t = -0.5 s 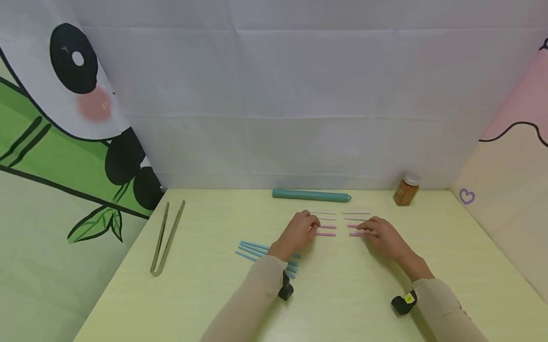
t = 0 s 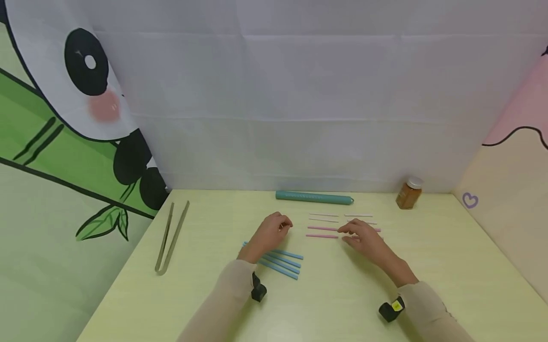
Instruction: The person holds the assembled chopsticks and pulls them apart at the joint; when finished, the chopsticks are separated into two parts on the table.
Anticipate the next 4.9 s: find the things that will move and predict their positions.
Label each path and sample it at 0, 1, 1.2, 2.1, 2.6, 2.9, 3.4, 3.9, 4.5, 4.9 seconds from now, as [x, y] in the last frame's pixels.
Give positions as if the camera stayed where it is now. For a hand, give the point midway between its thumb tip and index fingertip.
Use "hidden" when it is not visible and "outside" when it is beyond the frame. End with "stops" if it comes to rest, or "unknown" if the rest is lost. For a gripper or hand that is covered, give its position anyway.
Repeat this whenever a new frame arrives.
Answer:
blue chopstick tip half: [258, 247] [259, 249] [260, 249] [271, 242] [279, 241] [279, 240] [252, 229] [267, 231] [302, 248] [316, 249]
blue chopstick handle half: [289, 255] [287, 256] [287, 256] [299, 246] [305, 244] [306, 243] [346, 237] [365, 243] [373, 246] [368, 250]
left hand: [283, 227] [249, 245] [250, 246] [267, 242] [280, 243] [281, 241] [251, 230] [265, 232] [297, 246] [311, 247]
right hand: [333, 235] [292, 256] [292, 258] [288, 245] [290, 244] [293, 243] [329, 238] [349, 242] [362, 246] [357, 248]

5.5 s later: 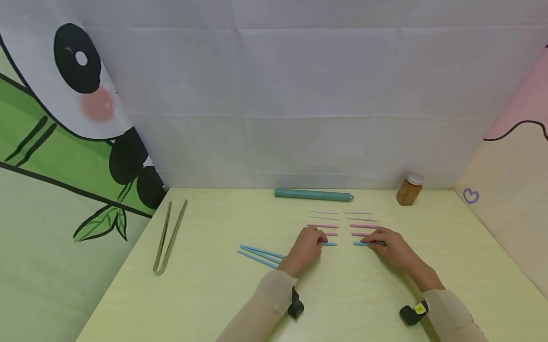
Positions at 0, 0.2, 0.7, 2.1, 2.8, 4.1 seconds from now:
blue chopstick tip half: [255, 250] [255, 250] [255, 250] [255, 250] [270, 246] [272, 238]
blue chopstick handle half: [277, 256] [277, 256] hidden [284, 258] [298, 250] [310, 246]
left hand: [316, 241] [316, 241] [312, 236] [256, 249] [269, 246] [269, 239]
right hand: [356, 243] [357, 243] [353, 240] [290, 261] [286, 250] [299, 247]

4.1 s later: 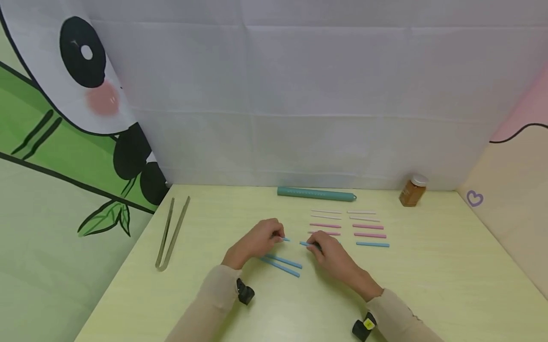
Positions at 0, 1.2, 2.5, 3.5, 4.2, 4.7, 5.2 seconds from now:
blue chopstick tip half: [277, 237] [313, 247] [331, 253] stops
blue chopstick handle half: [314, 246] [380, 252] [376, 255] stops
blue chopstick tip half: [269, 256] [269, 256] [269, 256] [260, 253] [261, 248] [277, 249] [285, 248]
blue chopstick handle half: [287, 262] [287, 262] [287, 262] [287, 262] [293, 258] [304, 254] [314, 252]
left hand: [272, 237] [307, 245] [315, 246] [252, 246] [254, 247] [278, 250] [284, 250]
right hand: [302, 246] [367, 251] [361, 249] [294, 263] [292, 262] [291, 255] [296, 253]

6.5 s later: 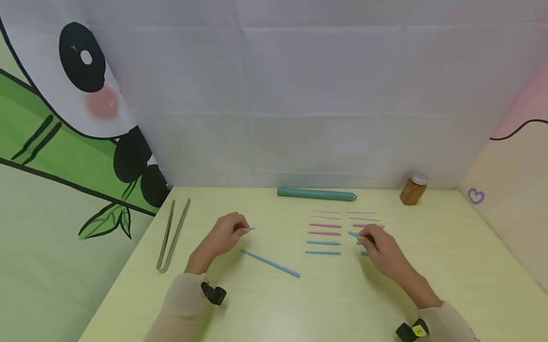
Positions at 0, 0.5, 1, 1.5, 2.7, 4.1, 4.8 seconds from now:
blue chopstick tip half: [241, 231] [269, 239] [315, 259] [325, 265] [321, 273] stops
blue chopstick handle half: [362, 238] [380, 249] [383, 262] [382, 267] hidden [383, 270] [383, 270]
blue chopstick tip half: [255, 256] [255, 256] [255, 256] [255, 256] [255, 256] [257, 265] [275, 265]
blue chopstick handle half: [285, 270] [285, 270] [285, 270] [285, 270] [285, 270] [288, 272] [306, 263]
left hand: [244, 231] [270, 240] [310, 257] [320, 262] [280, 246] [251, 258] [277, 258]
right hand: [347, 237] [366, 248] [371, 261] [369, 266] [340, 254] [286, 267] [292, 259]

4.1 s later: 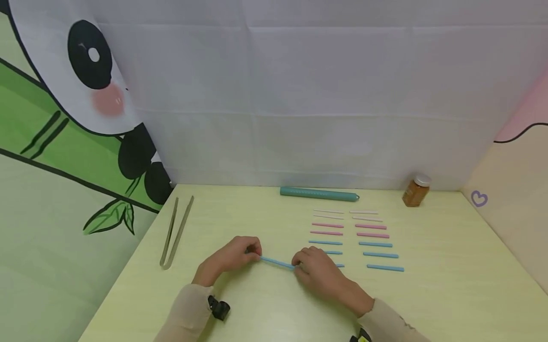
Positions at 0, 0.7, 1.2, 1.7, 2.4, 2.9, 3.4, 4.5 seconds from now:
blue chopstick tip half: [260, 258] [279, 256] [285, 253] [291, 254] [296, 254] [296, 255] [234, 235] hidden
blue chopstick handle half: [290, 267] [308, 258] [315, 257] [321, 259] [327, 258] [329, 258] [397, 241] hidden
left hand: [253, 256] [278, 256] [283, 255] [288, 255] [292, 253] [293, 252] [233, 235] unknown
right hand: [287, 266] [293, 258] [301, 258] [307, 257] [313, 256] [315, 256] [386, 241] unknown

